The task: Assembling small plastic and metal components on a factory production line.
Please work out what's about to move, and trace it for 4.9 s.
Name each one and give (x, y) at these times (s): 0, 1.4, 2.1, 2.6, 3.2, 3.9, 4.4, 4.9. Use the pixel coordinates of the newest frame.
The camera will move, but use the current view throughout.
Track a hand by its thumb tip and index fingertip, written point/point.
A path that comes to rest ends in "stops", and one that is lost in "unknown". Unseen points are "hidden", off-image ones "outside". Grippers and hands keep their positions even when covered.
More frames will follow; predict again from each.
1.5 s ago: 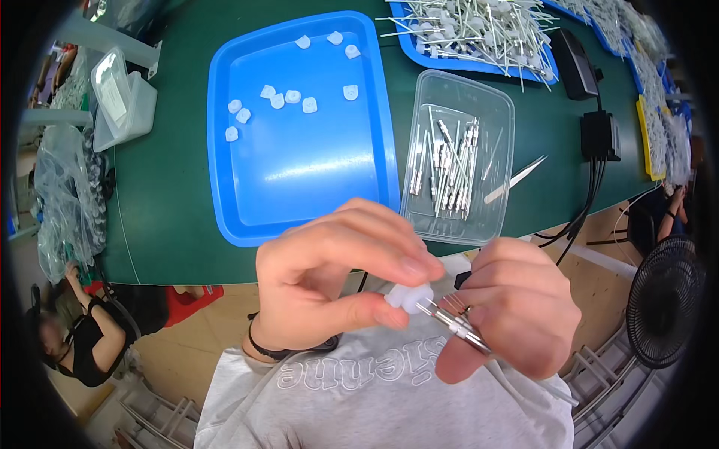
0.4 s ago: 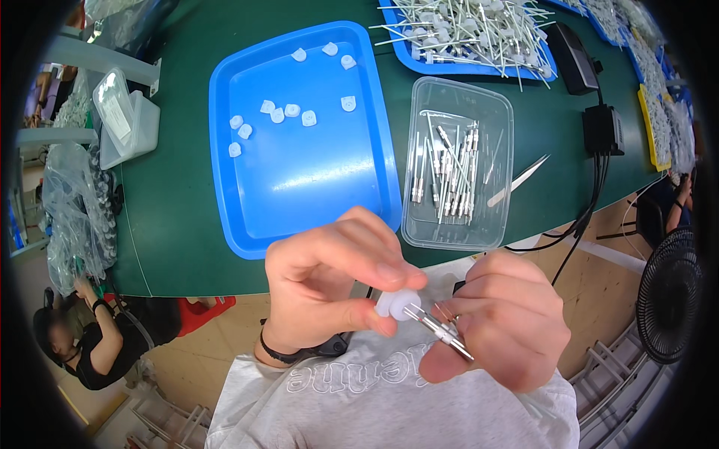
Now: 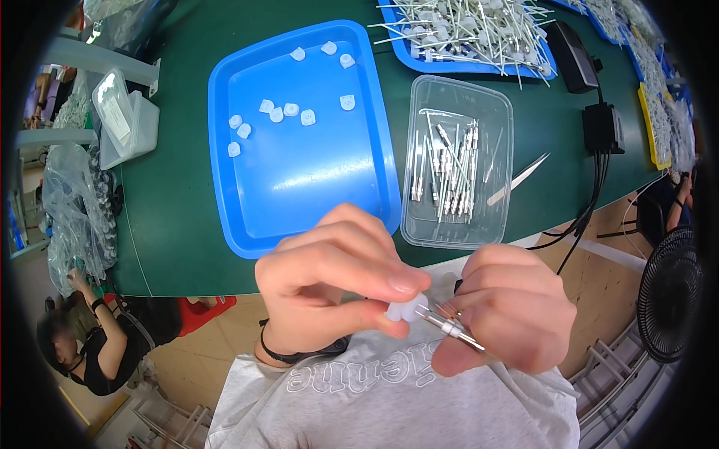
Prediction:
translucent white plastic cap: (407, 308) (442, 281) (448, 244) (414, 243) (484, 95) hidden hidden hidden
white rod with metal connector: (474, 343) (490, 224) (487, 187) (474, 202) (525, 76) hidden hidden hidden
white rod with metal connector: hidden (504, 237) (495, 207) (480, 209) (528, 98) (581, 104) (531, 151) (541, 161)
translucent white plastic cap: (308, 117) (308, 117) (308, 117) (308, 117) (308, 117) (297, 120) (332, 148) (334, 150)
left hand: (404, 340)/(389, 293) (408, 308)/(410, 265) (426, 245)/(420, 222) (411, 255)/(399, 231) (340, 172)/(329, 140) (317, 156)/(320, 133) (355, 168)/(353, 139) (335, 170)/(334, 151)
right hand: (414, 386)/(467, 314) (467, 225)/(466, 259) (483, 179)/(473, 229) (445, 204)/(445, 236) (507, 70)/(511, 108) (552, 84)/(519, 79) (529, 131)/(511, 170) (512, 177)/(502, 162)

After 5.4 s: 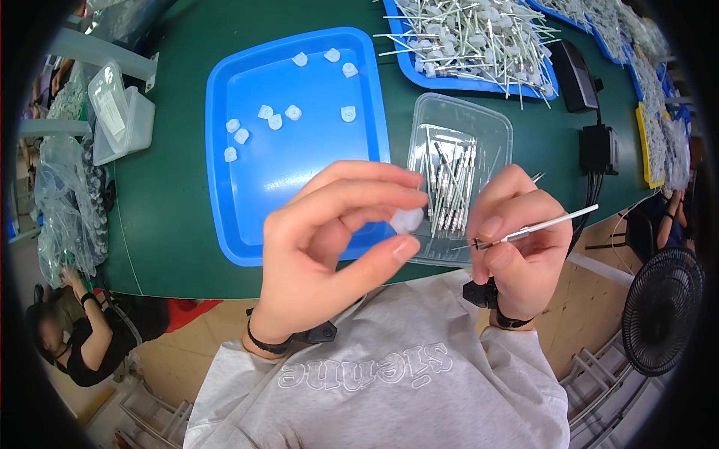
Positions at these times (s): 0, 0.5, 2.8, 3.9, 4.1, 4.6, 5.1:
white rod with metal connector: (532, 228) (537, 304) (497, 349) (492, 323) (497, 324) (524, 283) (518, 249)
translucent white plastic cap: (407, 219) (421, 277) (412, 282) (414, 284) (419, 278) (439, 268) (442, 268)
left hand: (409, 246)/(415, 193) (402, 299)/(402, 230) (397, 299)/(402, 249) (406, 312)/(412, 252) (408, 306)/(418, 249) (427, 293)/(439, 244) (427, 290)/(439, 246)
right hand: (477, 250)/(486, 228) (462, 310)/(518, 282) (441, 301)/(472, 304) (430, 303)/(454, 287) (428, 295)/(447, 278) (457, 309)/(474, 272) (467, 278)/(470, 254)

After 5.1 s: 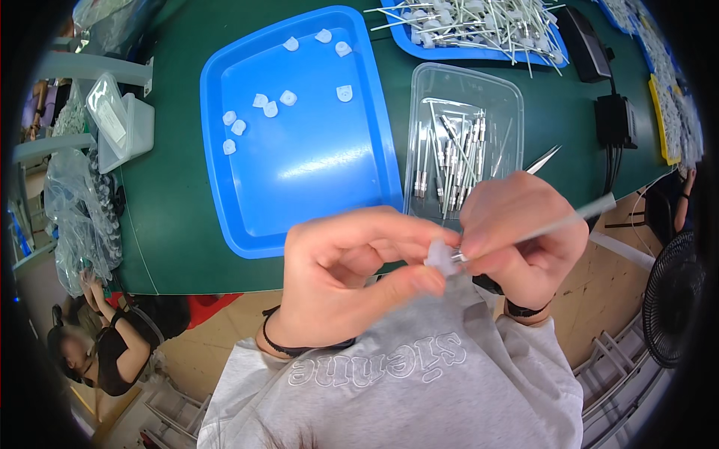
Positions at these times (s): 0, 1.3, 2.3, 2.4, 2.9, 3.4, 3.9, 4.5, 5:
white rod with metal connector: (534, 232) (488, 197) (505, 192) (524, 131) hidden hidden hidden hidden hidden
translucent white plastic cap: (443, 257) (459, 262) (432, 225) (476, 164) hidden hidden hidden hidden hidden
left hand: (431, 280)/(442, 230) (437, 275)/(460, 256) (368, 203)/(366, 182) (321, 178)/(313, 155) (298, 165)/(269, 129) (289, 159)/(266, 130) (294, 159)/(269, 125) (291, 158)/(260, 128) (294, 155)/(262, 121)
right hand: (474, 267)/(478, 239) (485, 200)/(461, 221) (467, 214)/(463, 206) (498, 152)/(496, 149) (525, 32)/outside (483, 159)/(478, 151) (477, 162)/(459, 155) (488, 167)/(478, 158) (477, 175)/(481, 153)

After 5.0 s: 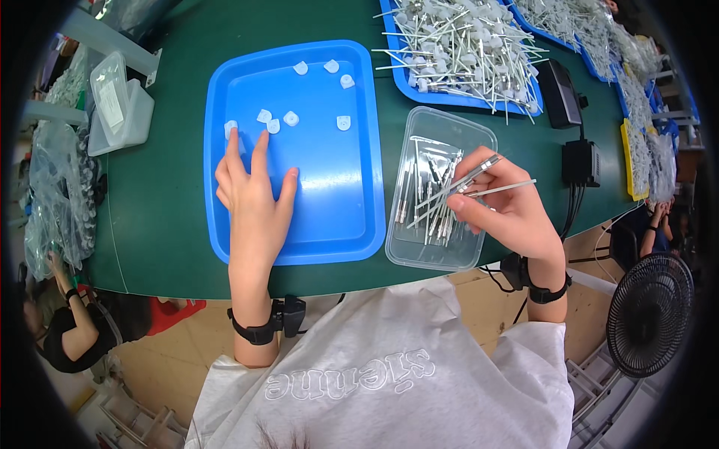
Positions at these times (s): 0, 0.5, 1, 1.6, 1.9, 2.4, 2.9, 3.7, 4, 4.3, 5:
translucent white plastic cap: hidden hidden hidden (236, 142) (223, 231) (353, 337) (379, 314) (365, 304) (367, 307) (390, 358) (399, 400)
white rod with metal connector: hidden hidden hidden hidden hidden (496, 289) (478, 200) (454, 176) (466, 202) (492, 323) (483, 394)
white rod with metal connector: hidden hidden hidden hidden hidden (519, 333) (506, 262) (494, 199) (495, 220) (495, 328) (493, 388)
left hand: (289, 172)/(264, 136) (281, 158)/(249, 132) (275, 153)/(244, 128) (243, 144)/(235, 133) (235, 215)/(226, 206) (360, 315)/(348, 309) (386, 303)/(382, 280) (365, 295)/(368, 269) (370, 300)/(364, 271) (389, 349)/(384, 321) (400, 392)/(397, 378)
right hand: (454, 204)/(459, 186) (450, 209)/(471, 223) (476, 227)/(466, 256) (476, 321)/(476, 290) (516, 303)/(504, 278) (506, 316)/(500, 312) (489, 242)/(481, 213) (463, 201)/(452, 171) (469, 221)/(456, 196) (460, 334)/(471, 315) (431, 396)/(473, 385)

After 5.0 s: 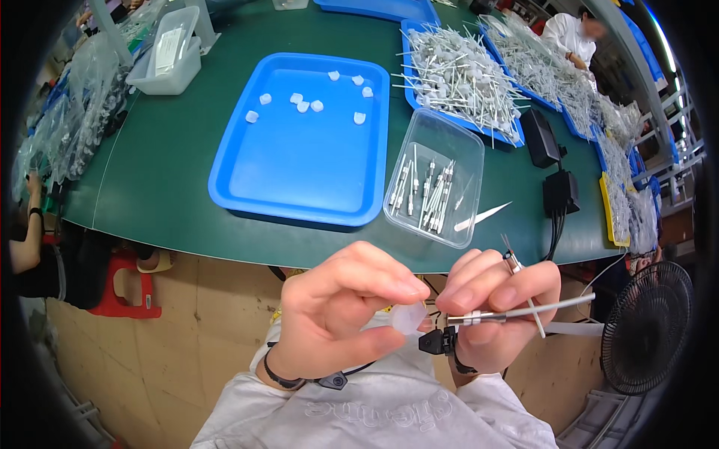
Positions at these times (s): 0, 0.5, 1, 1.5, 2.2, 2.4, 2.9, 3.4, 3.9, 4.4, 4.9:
translucent white plastic cap: (408, 318) (396, 311) (411, 317) (408, 337) (407, 338) (406, 336) (411, 337) (410, 324) (406, 318) (416, 318) (420, 306)
white rod with metal connector: (517, 312) (512, 330) (503, 361) (493, 379) (494, 380) (492, 378) (496, 375) (492, 367) (485, 353) (486, 347) (486, 325)
white rod with metal connector: (528, 296) (527, 309) (527, 338) (523, 355) (517, 362) (516, 361) (518, 361) (510, 351) (501, 340) (507, 338) (499, 318)
left hand: (398, 343)/(404, 288) (396, 330)/(406, 298) (404, 343)/(398, 294) (390, 360)/(412, 305) (387, 330)/(416, 319) (389, 334)/(416, 317) (393, 341)/(420, 315) (410, 327)/(414, 309) (408, 327)/(419, 302) (414, 332)/(423, 301) (422, 318)/(425, 300)
right hand: (443, 341)/(501, 295) (437, 358)/(499, 315) (419, 369)/(491, 337) (413, 377)/(462, 358) (420, 374)/(475, 353) (418, 367)/(475, 351) (419, 365)/(480, 348) (416, 360)/(437, 351) (411, 343)/(454, 327) (420, 351)/(456, 333) (427, 327)/(453, 310)

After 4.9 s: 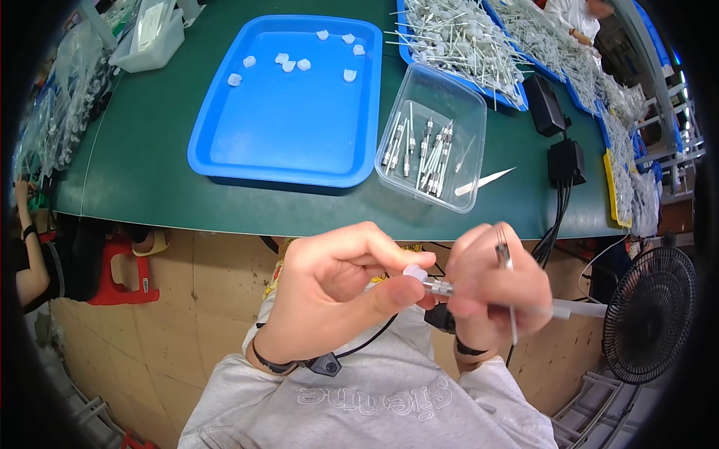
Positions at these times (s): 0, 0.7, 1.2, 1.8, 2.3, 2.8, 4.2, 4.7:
translucent white plastic cap: (415, 276) (426, 284) (425, 288) (407, 282) (391, 209) hidden hidden hidden
white rod with metal connector: (494, 301) (466, 228) (471, 233) (471, 231) (470, 176) hidden hidden hidden
white rod with metal connector: (510, 292) (481, 230) (480, 233) (476, 232) (484, 182) (525, 10) (533, 257) (521, 313)
translucent white plastic cap: (349, 75) (349, 75) (349, 75) (349, 75) (349, 75) (349, 75) (399, 274) (421, 297)
left hand: (417, 291)/(420, 268) (415, 298)/(424, 305) (411, 303)/(421, 304) (406, 282)/(408, 291) (373, 214)/(372, 214) (323, 79)/(310, 71) (395, 287)/(412, 241) (416, 334)/(417, 258)
right hand: (424, 302)/(455, 282) (462, 218)/(450, 233) (464, 224)/(452, 239) (442, 245)/(446, 242) (433, 191)/(428, 182) (507, 7)/(513, 3) (499, 279)/(484, 252) (443, 315)/(488, 285)

